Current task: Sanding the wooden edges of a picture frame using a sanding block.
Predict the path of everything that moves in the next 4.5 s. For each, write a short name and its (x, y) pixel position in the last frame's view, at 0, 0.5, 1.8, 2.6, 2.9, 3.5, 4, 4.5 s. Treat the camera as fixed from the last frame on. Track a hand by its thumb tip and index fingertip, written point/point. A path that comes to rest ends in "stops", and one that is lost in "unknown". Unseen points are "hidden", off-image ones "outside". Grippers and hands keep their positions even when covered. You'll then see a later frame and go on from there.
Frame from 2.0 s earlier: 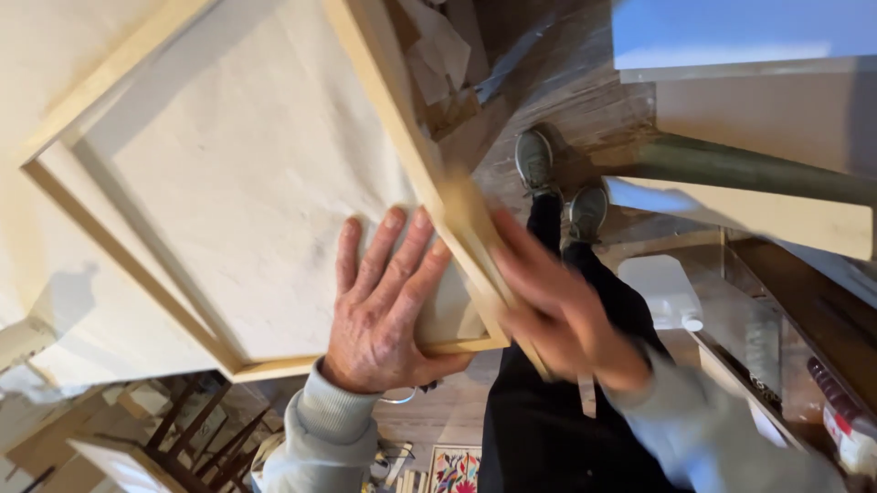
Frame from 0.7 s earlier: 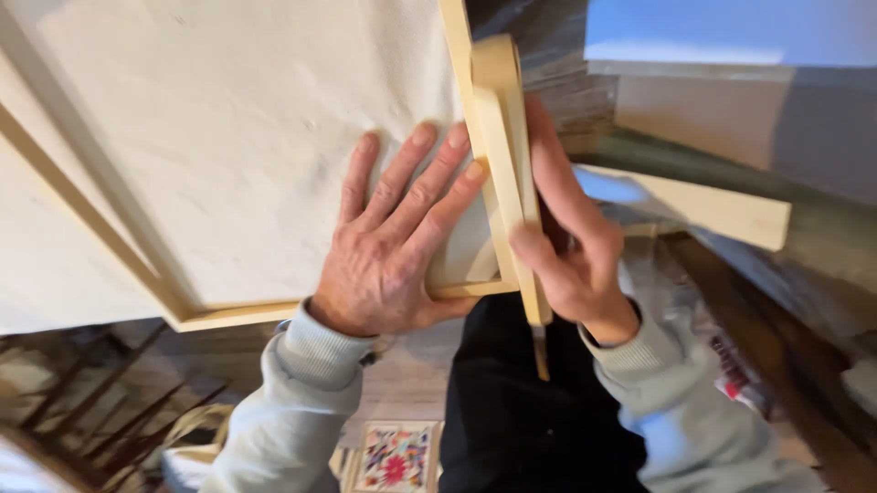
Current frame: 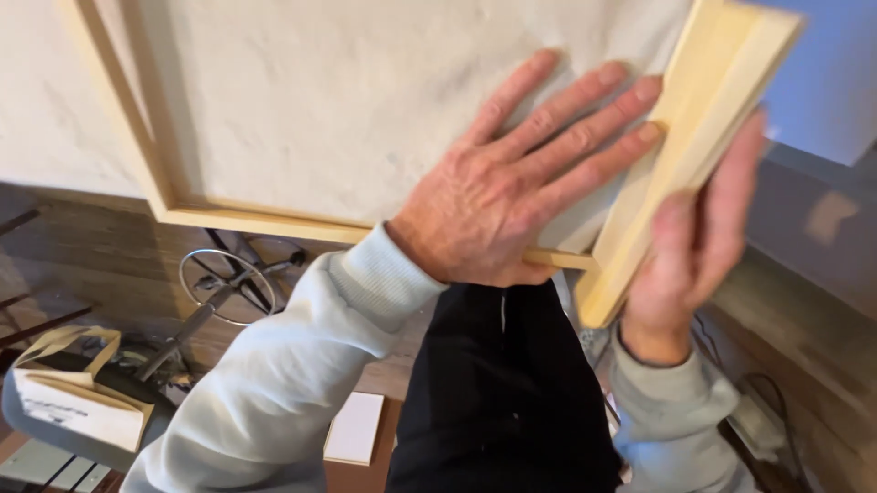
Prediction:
light wooden picture frame: (397, 41) (387, 4) outside outside outside outside outside outside
wooden sanding block: (681, 164) (621, 292) (749, 45) (750, 48) outside outside outside outside
left hand: (560, 292)/(653, 129) (563, 288)/(660, 117) (572, 286)/(685, 99) (579, 271)/(691, 87) (595, 269)/(693, 87) (569, 282)/(675, 89) stops
right hand: (658, 219)/(715, 155) (632, 278)/(681, 211) (745, 64)/outside (753, 60)/outside outside outside outside outside

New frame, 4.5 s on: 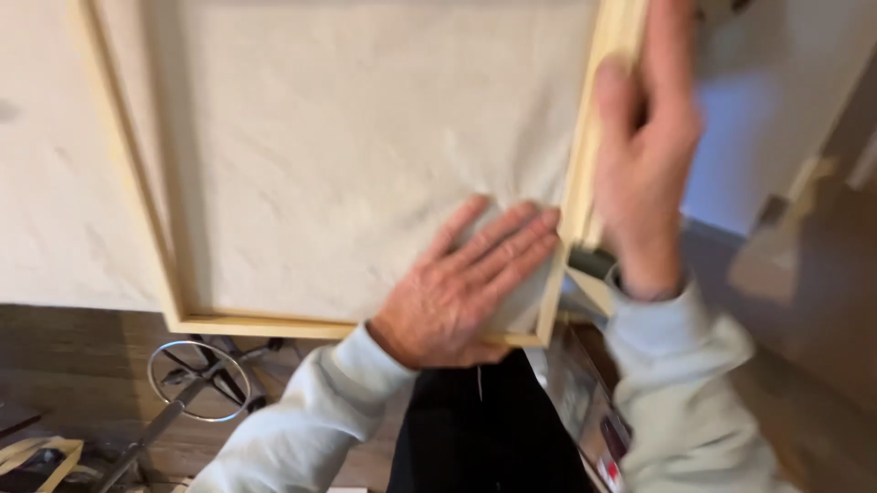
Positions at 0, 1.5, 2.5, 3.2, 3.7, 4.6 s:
light wooden picture frame: (349, 144) (350, 125) (353, 147) (343, 144) (339, 153) (344, 127)
wooden sanding block: (603, 89) (617, 77) (617, 42) (596, 196) (582, 183) (603, 61)
right hand: (599, 118)/(646, 33) (624, 85)/(672, 4) (614, 50)/outside (584, 191)/(618, 114) (569, 192)/(595, 116) (607, 60)/outside

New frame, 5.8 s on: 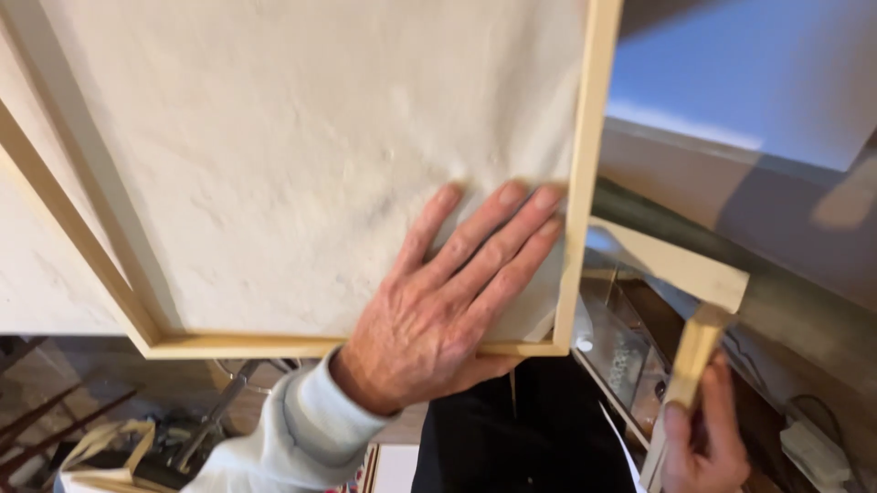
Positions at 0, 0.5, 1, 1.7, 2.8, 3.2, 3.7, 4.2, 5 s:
light wooden picture frame: (308, 130) (249, 62) (329, 89) (329, 89) (329, 89) (329, 89) (330, 82) (298, 78) (293, 49)
wooden sanding block: (682, 397) (703, 400) (726, 402) (737, 409) (747, 416) (750, 404) (636, 311) (593, 314) (577, 320)
left hand: (540, 382)/(554, 217) (561, 353)/(602, 298) (690, 75)/outside (567, 321)/(578, 292) (616, 118)/outside (573, 354)/(584, 279) (552, 357)/(589, 315) (546, 342)/(567, 274) (546, 343)/(559, 273)

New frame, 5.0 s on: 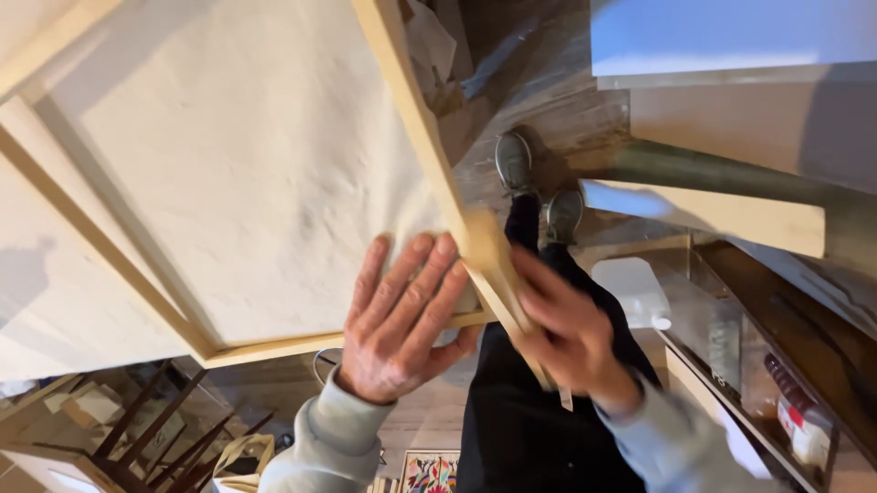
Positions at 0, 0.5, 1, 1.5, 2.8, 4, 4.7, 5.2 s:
light wooden picture frame: (240, 144) (241, 152) (254, 197) (229, 198) (294, 138) (292, 145) stops
wooden sanding block: (507, 294) (513, 302) (542, 162) (530, 286) (544, 309) (687, 333) (696, 331) (699, 329)
left hand: (477, 315)/(462, 258) (472, 310)/(459, 253) (470, 310)/(460, 251) (467, 312)/(453, 251) (502, 311)/(489, 251) (513, 271)/(498, 201) (520, 265)/(472, 131) (535, 305)/(506, 224)
right hand: (514, 318)/(516, 272) (520, 316)/(517, 273) (544, 236)/(571, 166) (532, 280)/(552, 216) (542, 318)/(554, 277) (689, 355)/(719, 321) (696, 350)/(729, 315) (702, 347)/(734, 311)

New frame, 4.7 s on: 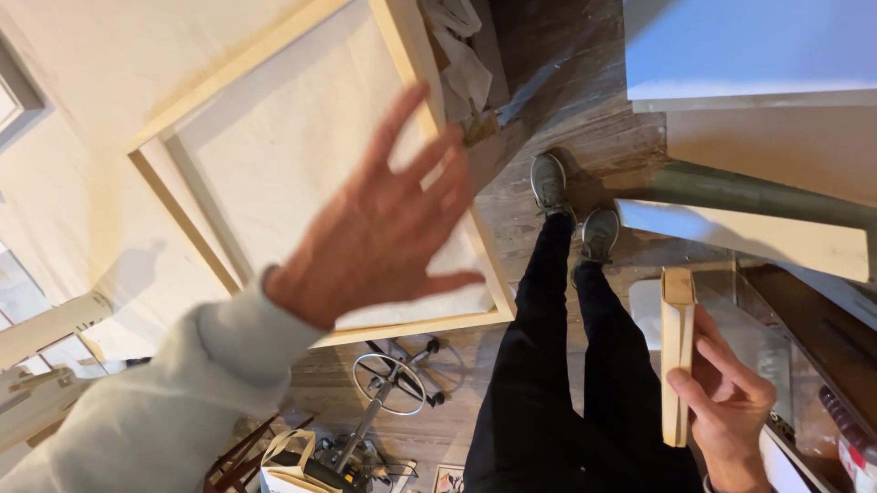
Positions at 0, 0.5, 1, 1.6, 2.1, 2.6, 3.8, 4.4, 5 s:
light wooden picture frame: (318, 178) (318, 178) (315, 179) (170, 233) (21, 319) outside (337, 166) (303, 192) (323, 198)
wooden sanding block: (676, 356) (675, 354) (672, 354) (708, 291) (703, 223) (699, 168) (611, 323) (569, 324) (604, 333)
left hand: (486, 281)/(450, 170) (504, 317)/(481, 246) (498, 343)/(496, 306) (413, 462)/(302, 390) outside/(137, 447) outside (354, 369)/(359, 338) (451, 363)/(455, 331) (460, 355)/(465, 335)
right hand: (677, 375)/(706, 342) (678, 372)/(706, 338) (674, 372)/(699, 334) (706, 306)/(717, 265) unknown

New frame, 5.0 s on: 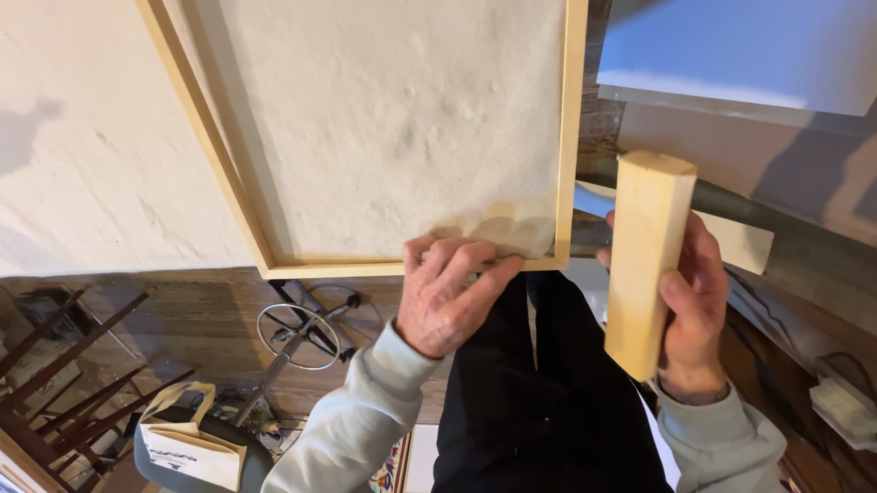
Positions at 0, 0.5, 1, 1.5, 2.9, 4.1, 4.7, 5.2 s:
light wooden picture frame: (377, 82) (382, 103) (388, 100) (386, 97) (371, 110) (378, 55) (383, 56) (393, 68)
wooden sanding block: (645, 263) (596, 203) (597, 200) (616, 197) (573, 217) (594, 93) (592, 125) outside
left hand: (498, 282)/(516, 257) (517, 270)/(553, 204) (519, 294)/(536, 180) (516, 272)/(548, 180) (537, 274)/(544, 184) (546, 258)/(552, 167) (550, 245)/(558, 156) (552, 234)/(560, 160)
right hand: (664, 274)/(673, 199) (598, 213)/(630, 157) (597, 215)/(629, 161) (619, 209)/(651, 149) (578, 228)/(604, 172) (593, 131)/(621, 62) (597, 73)/outside outside

